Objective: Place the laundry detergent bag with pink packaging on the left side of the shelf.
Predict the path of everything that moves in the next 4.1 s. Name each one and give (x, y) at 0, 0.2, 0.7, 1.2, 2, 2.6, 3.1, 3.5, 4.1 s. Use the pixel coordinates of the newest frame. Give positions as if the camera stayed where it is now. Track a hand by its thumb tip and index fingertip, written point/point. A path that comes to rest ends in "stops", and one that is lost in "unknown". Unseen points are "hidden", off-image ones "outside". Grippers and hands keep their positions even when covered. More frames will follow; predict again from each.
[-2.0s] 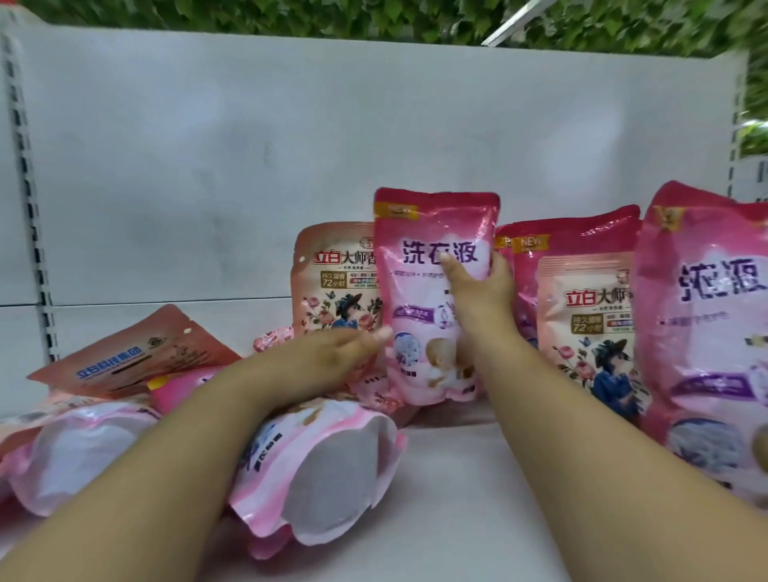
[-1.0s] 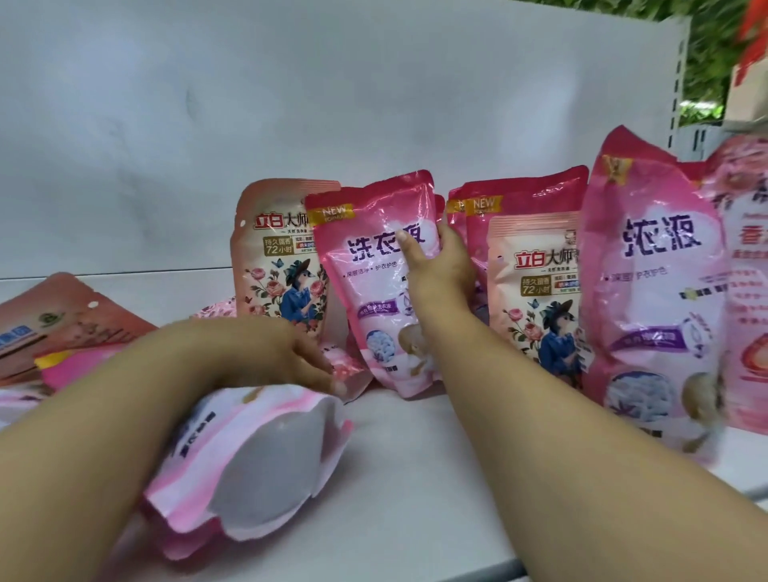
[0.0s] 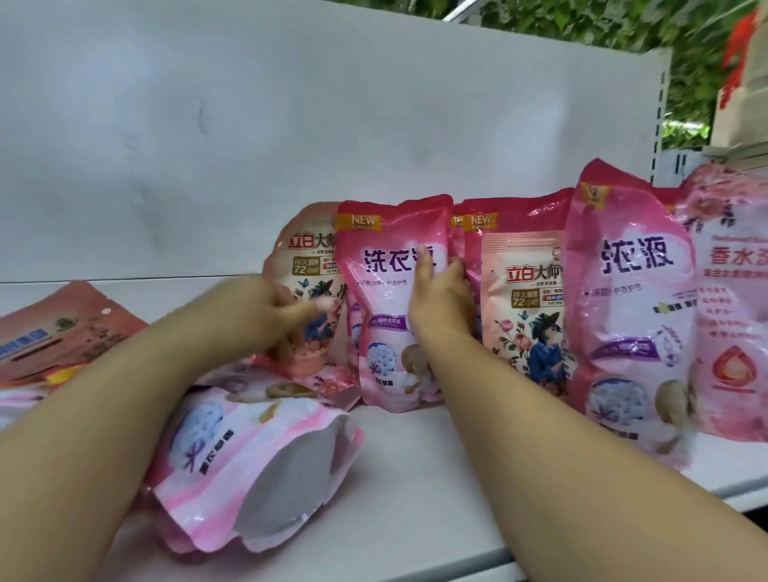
pink detergent pouch with baby picture: (394, 304) (395, 305) (394, 302) (350, 256) stops
peach Liby detergent pouch: (310, 294) (307, 298) (222, 196) (338, 231) (426, 329) (434, 329) (380, 323) stops
pink detergent pouch with baby picture: (246, 456) (246, 456) (246, 456) (246, 456) (265, 460) outside outside (414, 275) (475, 326)
left hand: (344, 293)/(312, 343) (311, 227)/(260, 247) (231, 198)/(241, 218) (327, 227)/(330, 257) (369, 384)/(331, 381) outside/(427, 565) outside (454, 431)/(397, 352) (515, 476)/(412, 336)
right hand: (429, 250)/(458, 255) (408, 242)/(463, 240) (357, 213)/(404, 182) (375, 209)/(366, 229) (410, 298)/(494, 235) (329, 345)/(340, 366) (277, 420)/(323, 364) (457, 122)/(475, 119) (495, 341)/(497, 299)

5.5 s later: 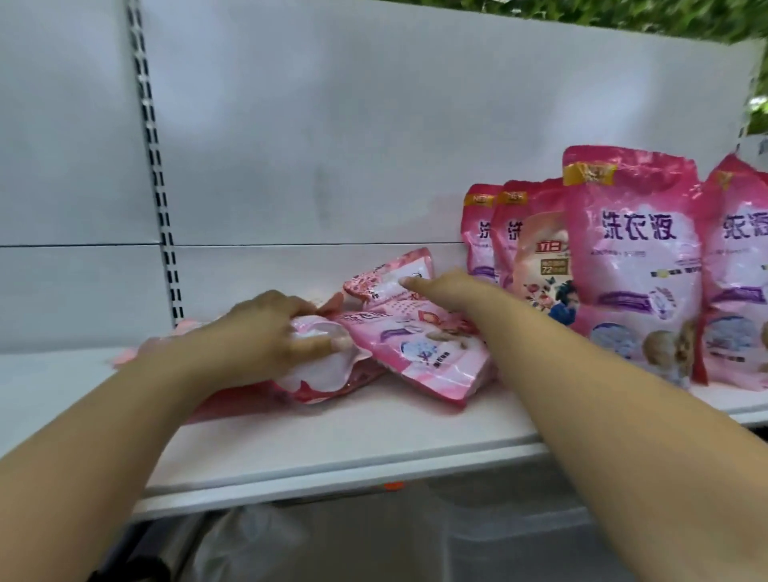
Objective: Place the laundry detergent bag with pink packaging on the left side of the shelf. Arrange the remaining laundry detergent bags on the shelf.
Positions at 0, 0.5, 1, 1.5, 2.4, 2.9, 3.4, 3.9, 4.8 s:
floral perfumed detergent pouch: (394, 286) (397, 259) (387, 218) (411, 232) (409, 229) (425, 225) (419, 255) (468, 197) (468, 197)
pink detergent pouch with baby picture: (420, 348) (420, 348) (420, 348) (420, 348) (420, 348) (420, 348) (425, 347) (425, 348) (389, 240)
peach Liby detergent pouch: (326, 307) (295, 307) stops
left hand: (357, 347)/(329, 327) (373, 241)/(341, 305) (403, 277)/(395, 287) (374, 311)/(401, 289) (390, 302)/(399, 276) (385, 313)/(376, 316) (373, 332)/(369, 328) (371, 329)/(360, 317) (389, 244)/(377, 246)
right hand: (400, 276)/(432, 280) (407, 267)/(419, 259) (387, 197)/(366, 234) (428, 190)/(414, 217) (433, 186)/(439, 207) (420, 227)/(427, 216) (414, 256)/(432, 265) (364, 317)/(396, 334) (398, 194)/(409, 203)

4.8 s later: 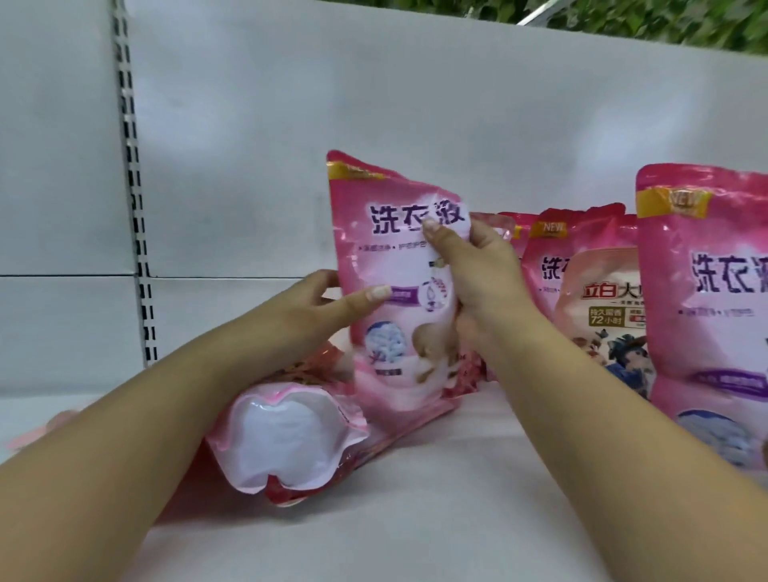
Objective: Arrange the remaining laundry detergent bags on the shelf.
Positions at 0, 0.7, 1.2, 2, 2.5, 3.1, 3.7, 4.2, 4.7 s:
pink detergent pouch with baby picture: (398, 286) (439, 307) (457, 317) (469, 297) (468, 285) (430, 325) (427, 325) (418, 324) (429, 325)
floral perfumed detergent pouch: (366, 446) (366, 446) (363, 430) (357, 411) (326, 268) (237, 246) (257, 256) (271, 292) (281, 286)
left hand: (398, 288)/(384, 285) (400, 373)/(393, 323) (408, 377)/(355, 407) (375, 359)/(329, 370) (303, 217)/(307, 250) (210, 192)/(224, 253) (234, 198)/(244, 243) (251, 216)/(248, 267) (272, 207)/(263, 257)
right hand: (411, 222)/(425, 234) (424, 253)/(437, 246) (439, 248)/(448, 252) (460, 218)/(476, 236) (474, 209)/(487, 234) (440, 248)/(472, 257) (430, 272)/(430, 290) (436, 253)/(447, 269) (453, 219)/(510, 214)

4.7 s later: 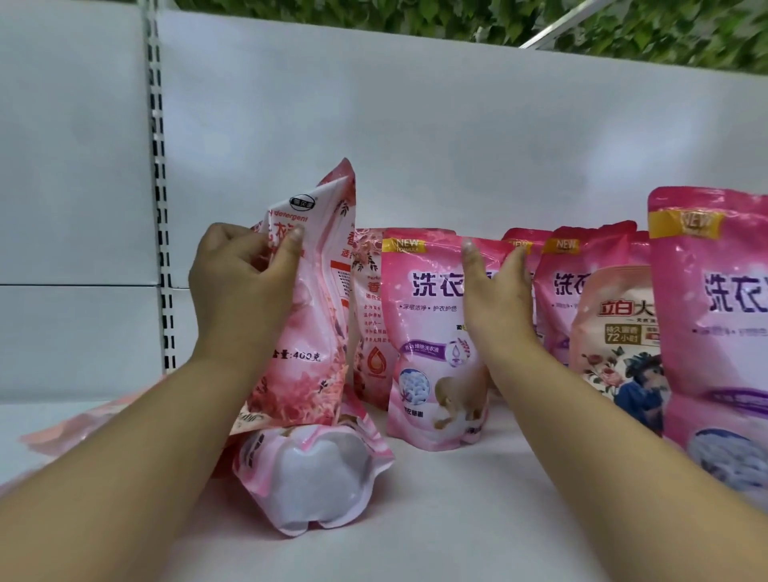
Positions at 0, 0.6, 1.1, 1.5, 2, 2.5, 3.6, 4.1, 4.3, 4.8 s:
pink detergent pouch with baby picture: (442, 338) (385, 317) stops
floral perfumed detergent pouch: (306, 300) (330, 293) (388, 275) (419, 286) (433, 315) (470, 280) (462, 340) (468, 349) stops
pink detergent pouch with baby picture: (314, 468) (314, 468) (314, 468) (314, 468) (314, 468) (314, 468) (314, 468) (314, 468) (302, 472) (313, 546)
left hand: (294, 224)/(286, 271) (321, 210)/(319, 246) (379, 268)/(388, 305) (411, 286)/(378, 285) (415, 319)/(405, 307) (440, 320)/(428, 283) (461, 353)/(444, 349) (212, 496)/(189, 410) (198, 476)/(199, 404) (194, 482)/(202, 404)
right hand: (466, 236)/(522, 230) (306, 326)/(317, 292) (386, 218)/(352, 248) (428, 213)/(444, 205) (467, 196)/(447, 209) (516, 175)/(519, 211) (458, 314)/(487, 292) (339, 425)/(368, 326) (243, 463)/(280, 422) (293, 521)/(294, 446)

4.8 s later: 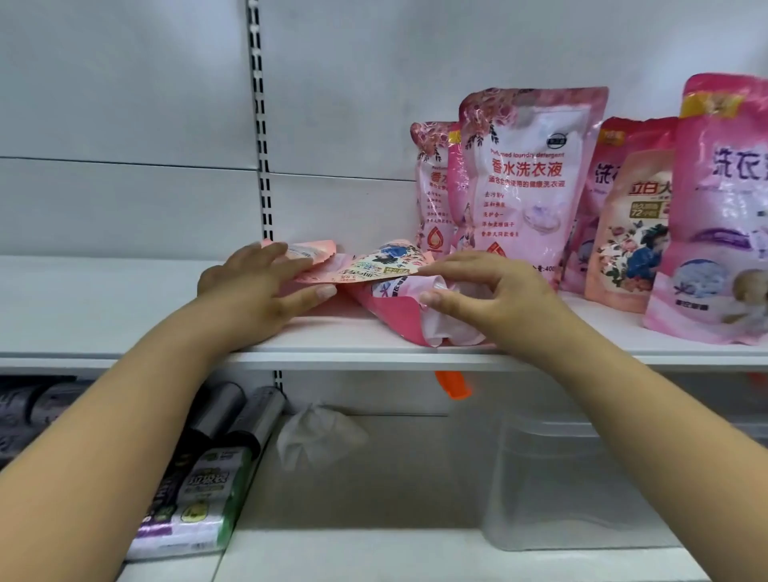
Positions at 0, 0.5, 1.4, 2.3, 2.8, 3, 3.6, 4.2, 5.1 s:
pink detergent pouch with baby picture: (426, 308) (472, 354) (576, 508) (555, 211) (566, 209) (572, 204) stops
peach Liby detergent pouch: (378, 263) (378, 263) (378, 263) (378, 263) (378, 263) (378, 263) (356, 277) (354, 225) (364, 212)
left hand: (340, 283)/(325, 248) (381, 314)/(381, 302) outside/(584, 551) (557, 282)/(545, 251) (565, 280)/(552, 261) (456, 259)/(447, 229) (314, 273)/(319, 267) (392, 237)/(379, 194) (336, 253)/(318, 250)
right hand: (416, 292)/(408, 260) (479, 350)/(485, 323) (629, 522)/(581, 463) (596, 230)/(575, 226) (611, 245)/(612, 232) (597, 215)/(645, 171) (341, 314)/(354, 288) (374, 107)/(351, 152) (373, 208)/(385, 202)

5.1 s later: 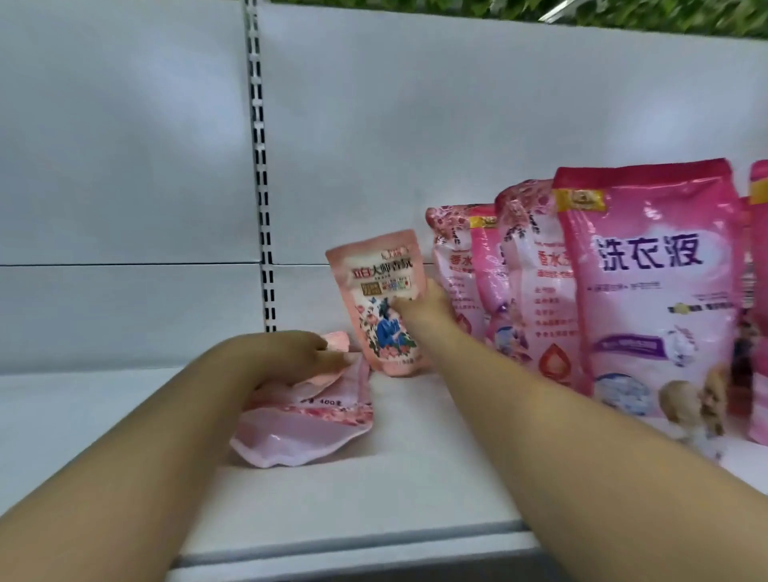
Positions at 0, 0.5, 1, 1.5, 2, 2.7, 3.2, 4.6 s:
peach Liby detergent pouch: (384, 304) (391, 303) (395, 302) (408, 279) (408, 279) (408, 279) (408, 279) hidden
peach Liby detergent pouch: (314, 366) (300, 371) (310, 361) (326, 310) (312, 301) (343, 306) (412, 308) (425, 343)
floral perfumed detergent pouch: (306, 418) (306, 418) (306, 418) (306, 418) (306, 418) (306, 418) (301, 407) outside
left hand: (356, 355)/(331, 347) (340, 352)/(289, 381) (338, 354)/(293, 300) (310, 260)/(274, 213) (321, 266)/(325, 282) (328, 274)/(331, 289) (333, 367)/(275, 391) (210, 519)/(187, 482)
right hand: (391, 296)/(401, 286) (376, 339)/(416, 335) (393, 305)/(431, 273) (357, 266)/(354, 285) (354, 241)/(329, 280) (360, 343)/(361, 331) (397, 294)/(428, 293) (289, 434)/(326, 453)

